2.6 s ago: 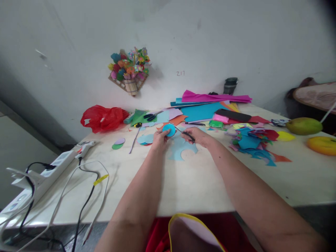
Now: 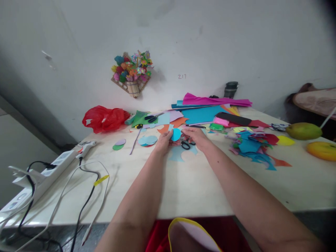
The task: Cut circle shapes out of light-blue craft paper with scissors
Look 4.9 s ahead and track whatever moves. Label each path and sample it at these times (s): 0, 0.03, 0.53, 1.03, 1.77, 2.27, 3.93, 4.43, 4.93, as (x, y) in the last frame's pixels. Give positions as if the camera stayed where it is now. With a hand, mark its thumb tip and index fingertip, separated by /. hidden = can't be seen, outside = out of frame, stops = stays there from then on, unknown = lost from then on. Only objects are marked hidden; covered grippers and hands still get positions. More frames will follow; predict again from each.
black-handled scissors: (184, 143) (184, 143) (184, 143) (184, 143) (184, 143) (184, 143) (182, 140) (190, 137) (189, 140)
bright blue paper circle: (175, 134) (176, 134) (177, 136) (177, 135) (180, 131) (183, 127) (183, 133) (190, 127) (190, 129)
light-blue craft paper sheet: (180, 148) (180, 148) (180, 148) (180, 148) (180, 148) (180, 148) hidden hidden (170, 122)
light-blue paper circle: hidden hidden hidden hidden (172, 132) hidden (151, 139) stops
right hand: (179, 130)/(181, 132) (179, 130)/(181, 132) (180, 132)/(182, 134) (180, 134)/(180, 132) (180, 133)/(178, 132) (182, 129)/(181, 129) (186, 145)/(182, 133) (191, 138)/(190, 127) (191, 140)/(189, 130)

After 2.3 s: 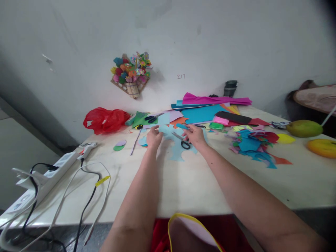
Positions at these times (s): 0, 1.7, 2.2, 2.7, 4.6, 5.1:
black-handled scissors: (183, 141) (182, 140) (189, 137) (189, 140) (191, 140) (191, 140)
bright blue paper circle: (182, 127) (183, 132) (190, 126) (190, 129) (194, 120) (190, 126)
light-blue craft paper sheet: (179, 146) hidden hidden (168, 122) (166, 123) (169, 126)
right hand: (182, 129)/(181, 129) (186, 144)/(182, 132) (190, 138)/(190, 127) (191, 140)/(188, 130) (198, 120)/(198, 119) (190, 123)/(193, 123)

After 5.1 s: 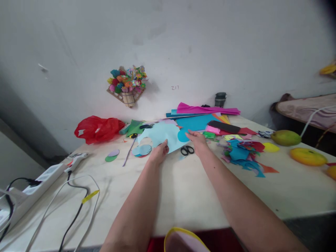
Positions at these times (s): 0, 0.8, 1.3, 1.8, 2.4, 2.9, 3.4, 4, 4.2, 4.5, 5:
bright blue paper circle: (184, 136) (178, 143) (179, 145) (180, 145) (180, 140) (178, 141) (177, 142) (178, 143) (178, 143) (177, 143) (175, 143)
light-blue craft paper sheet: (162, 137) (167, 142) (168, 143) (168, 142) (169, 136) (168, 137) (168, 138) (168, 138) (169, 138) (167, 138) (165, 138)
right hand: (184, 132)/(187, 133) (179, 137)/(182, 135) (178, 141)/(181, 142) (177, 142)/(181, 142) (179, 136)/(183, 137) (176, 136)/(181, 140) (176, 138)/(183, 142) (177, 139)/(184, 142) (176, 140)/(185, 143) (174, 140)/(183, 143) (172, 138)/(184, 143)

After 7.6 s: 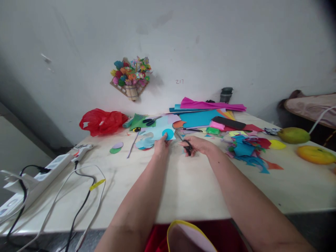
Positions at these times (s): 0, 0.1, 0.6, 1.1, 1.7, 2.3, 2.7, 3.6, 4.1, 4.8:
right hand: (177, 144)/(182, 145) (176, 144)/(182, 145) (174, 141)/(180, 145) (172, 139)/(177, 144) (172, 139)/(177, 144) (171, 139)/(177, 144) (171, 140)/(178, 144) stops

